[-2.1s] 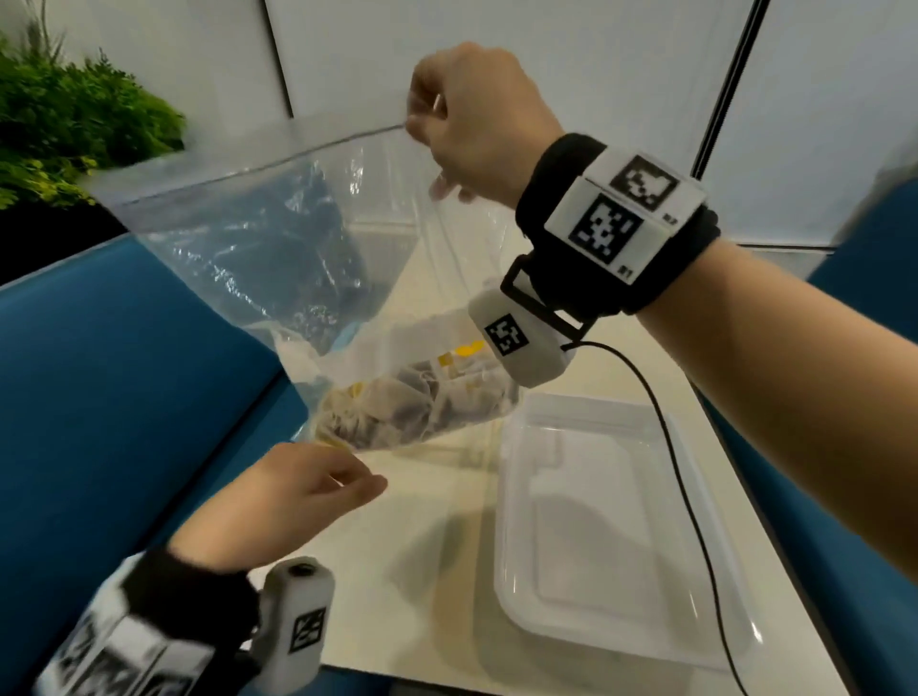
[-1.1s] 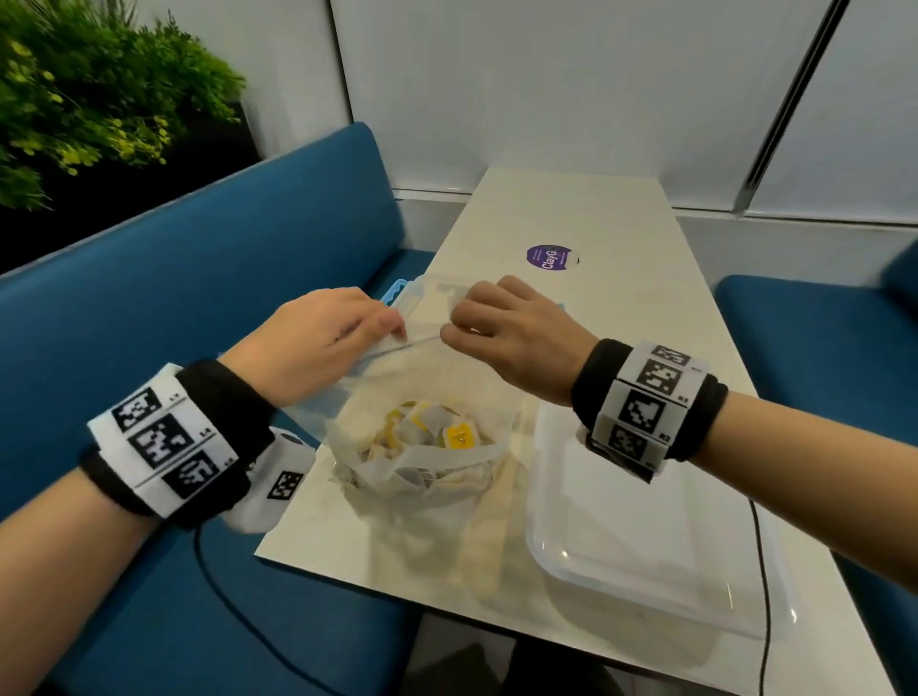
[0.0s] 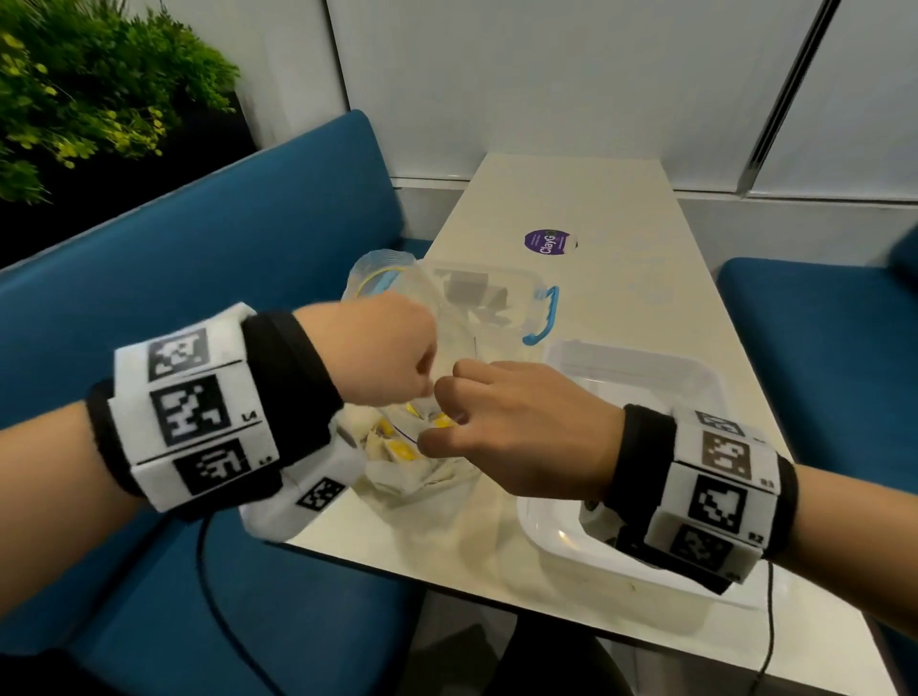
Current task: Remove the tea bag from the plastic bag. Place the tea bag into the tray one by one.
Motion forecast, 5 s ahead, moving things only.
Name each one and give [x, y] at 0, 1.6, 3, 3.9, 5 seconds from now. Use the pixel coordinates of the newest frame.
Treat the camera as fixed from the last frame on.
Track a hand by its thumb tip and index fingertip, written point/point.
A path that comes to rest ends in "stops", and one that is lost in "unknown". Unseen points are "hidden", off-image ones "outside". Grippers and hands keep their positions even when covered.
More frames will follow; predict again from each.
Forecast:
clear zip bag of tea bags: [402, 423] [419, 442] [416, 406] [410, 409] [400, 382]
bunch of tea bags: hidden hidden [390, 327] [361, 358] [556, 386]
left hand: [436, 365]/[416, 374] [430, 407]/[421, 400] [398, 306]/[406, 303] [365, 343]/[395, 339] [570, 365]/[600, 359]
right hand: [463, 421]/[430, 442] [483, 451]/[466, 468] [494, 404]/[488, 401] [436, 374]/[441, 329] [554, 394]/[540, 364]

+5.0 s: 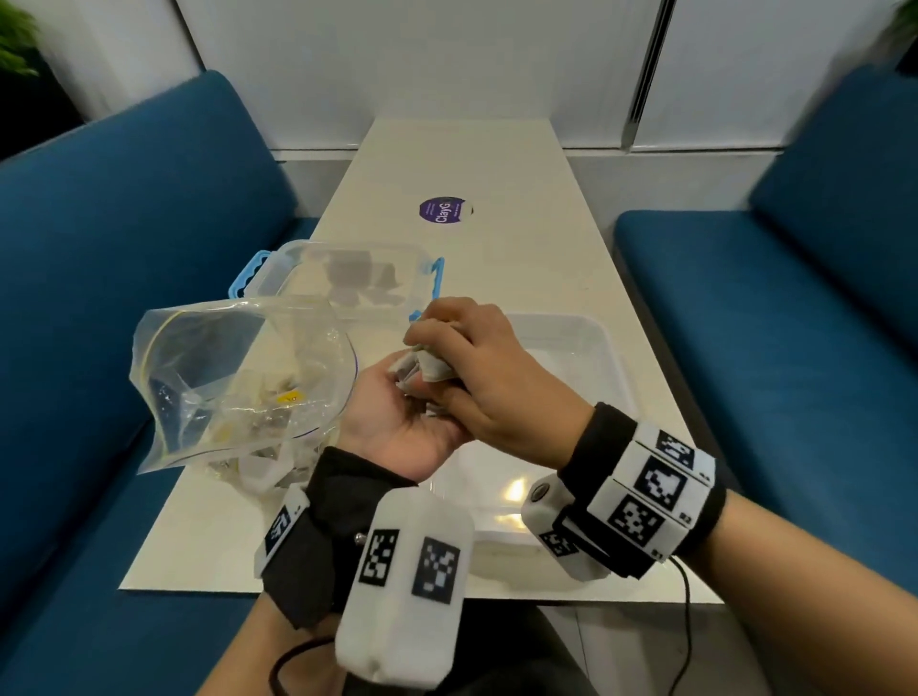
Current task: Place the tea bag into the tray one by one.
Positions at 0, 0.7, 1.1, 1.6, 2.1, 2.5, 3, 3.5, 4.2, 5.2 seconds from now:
bunch of tea bags: [422, 370] [421, 363] [418, 377] [416, 380] [414, 383] [420, 373] [424, 375] [413, 382] [456, 426] [456, 473]
tea bag with yellow tag: hidden hidden hidden hidden [415, 351] [432, 335] [438, 330] [492, 314] [492, 332] [453, 348]
left hand: [436, 345]/[463, 335] [411, 325]/[447, 331] [412, 330]/[445, 338] [409, 335]/[443, 341] [403, 337]/[434, 342] [407, 332]/[443, 338] [415, 338]/[449, 345] [404, 346]/[441, 347] [448, 393]/[485, 395] [462, 448]/[487, 451]
right hand: [414, 381]/[406, 347] [419, 381]/[411, 373] [434, 350]/[424, 344] [428, 368]/[441, 362] [438, 366]/[420, 356] [461, 330]/[455, 325] [445, 320]/[457, 313] [507, 293]/[481, 277] [504, 321]/[494, 318] [464, 339]/[452, 338]

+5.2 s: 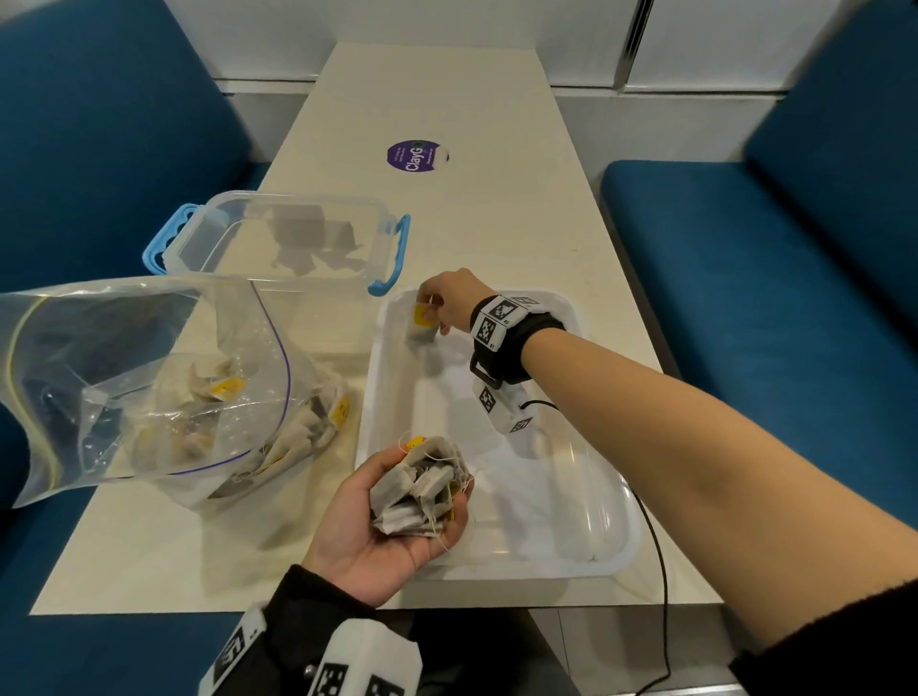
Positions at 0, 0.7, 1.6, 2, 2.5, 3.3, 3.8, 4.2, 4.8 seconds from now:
bunch of tea bags: [419, 489] [416, 488] [422, 490] [429, 490] [431, 489] [406, 438] [407, 440] [397, 440] [387, 455]
tea bag with yellow tag: hidden hidden hidden hidden hidden hidden [407, 395] [395, 384] [434, 313]
left hand: [424, 467]/[458, 456] [421, 461]/[459, 457] [426, 462]/[463, 455] [429, 460]/[465, 454] [434, 460]/[466, 454] [406, 391]/[448, 392] [396, 384]/[446, 387] [387, 388]/[439, 397] [384, 425]/[430, 410]
right hand: [435, 311]/[422, 309] [425, 301]/[425, 297] [429, 301]/[427, 300] [435, 302]/[426, 302] [433, 297]/[426, 295] [390, 341]/[393, 337] [396, 378]/[397, 380] [399, 373]/[387, 368] [421, 288]/[437, 286]

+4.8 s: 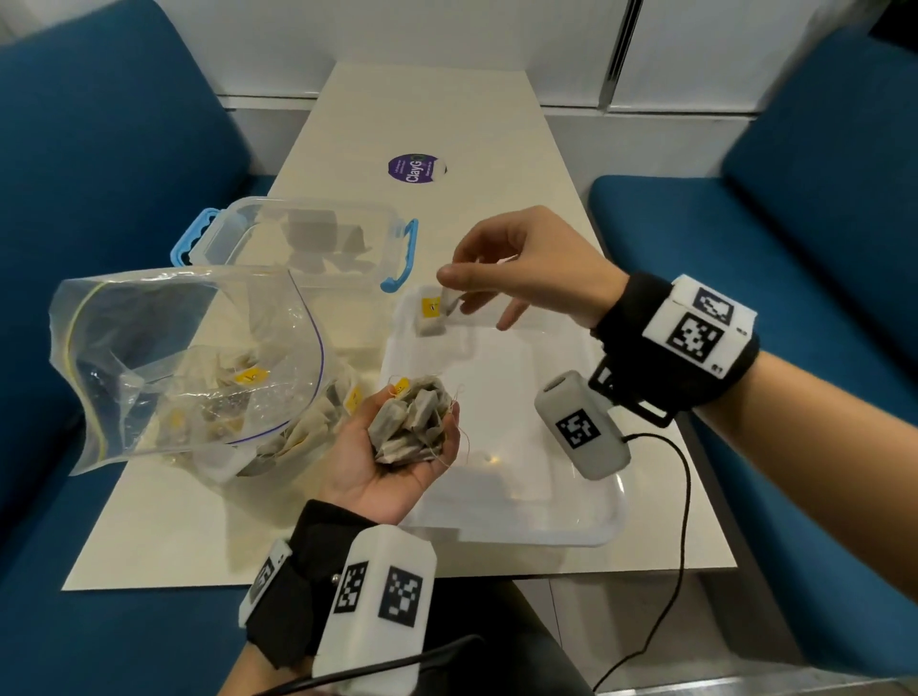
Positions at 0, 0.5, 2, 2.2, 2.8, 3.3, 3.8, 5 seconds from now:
bunch of tea bags: [410, 423] [436, 446] [444, 451] [445, 451] [446, 449] [446, 450] [440, 420] [459, 431]
tea bag with yellow tag: [450, 299] [469, 300] [452, 313] [454, 311] stops
left hand: [411, 392]/[445, 387] [442, 402]/[469, 411] [449, 411]/[480, 421] [448, 410]/[481, 421] [447, 408]/[481, 418] [447, 407]/[482, 417] [447, 371]/[475, 383] [451, 370]/[490, 383]
right hand: [440, 275]/[452, 276] [474, 296]/[466, 285] [461, 307]/[462, 316] [458, 307]/[465, 320] [462, 314]/[461, 322] [467, 323]/[467, 328] [447, 256]/[450, 261] [439, 377]/[440, 370]

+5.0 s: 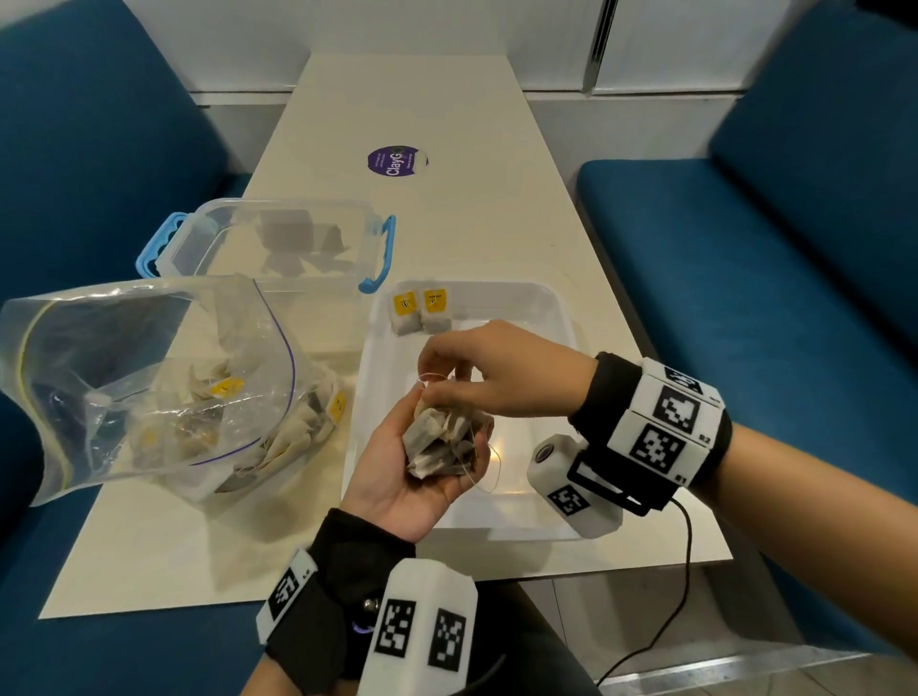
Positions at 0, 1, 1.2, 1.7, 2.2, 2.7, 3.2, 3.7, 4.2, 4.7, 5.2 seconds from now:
bunch of tea bags: [442, 438] [436, 433] [433, 430] [421, 435] [422, 447] [425, 455] [425, 455] [422, 452] stops
tea bag with yellow tag: [435, 397] [432, 357] [423, 354] [452, 298] [475, 289] [465, 308] [464, 310] [467, 308] hidden hidden hidden
left hand: [431, 374]/[473, 386] [438, 387]/[471, 392] [435, 384]/[458, 378] [426, 389]/[449, 387] [428, 405]/[449, 403] [428, 414]/[448, 404] [430, 414]/[450, 406] [425, 411]/[445, 403] stops
right hand: [418, 382]/[420, 374] [438, 337]/[424, 338] [433, 331]/[423, 330] [452, 286]/[452, 281] [479, 280]/[467, 282] [466, 307]/[461, 297] [483, 317]/[472, 310] [466, 312]/[484, 302] [449, 308]/[442, 315] [441, 310]/[449, 316] [436, 294]/[435, 294]

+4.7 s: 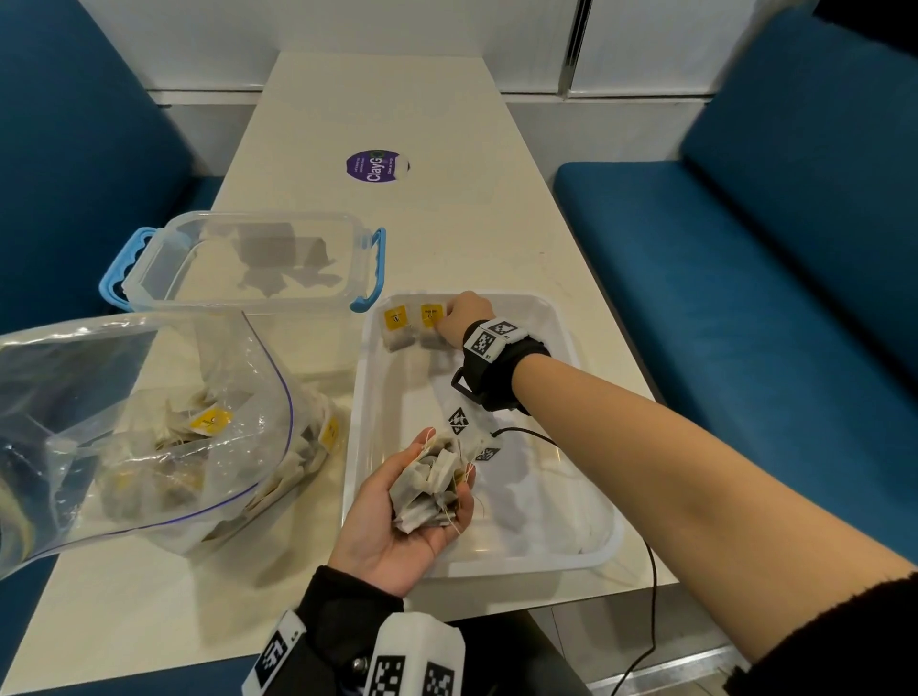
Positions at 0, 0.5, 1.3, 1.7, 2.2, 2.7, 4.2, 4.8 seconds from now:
bunch of tea bags: [430, 485] [425, 487] [422, 475] [444, 453] [455, 456] [459, 453] [453, 482] [453, 483]
tea bag with yellow tag: hidden hidden hidden hidden [460, 423] [456, 415] [490, 334] [487, 328]
left hand: [427, 441]/[449, 425] [424, 442]/[446, 427] [420, 434]/[442, 419] [451, 405]/[476, 398] [456, 400]/[490, 401] [460, 403]/[493, 401] [454, 439]/[471, 419] [454, 441]/[473, 419]
right hand: [435, 325]/[442, 329] [429, 308]/[427, 308] [428, 250]/[429, 251] [451, 407]/[450, 390] [453, 408]/[445, 401] [448, 388]/[441, 391] [498, 333]/[485, 331] [483, 340]/[495, 319]

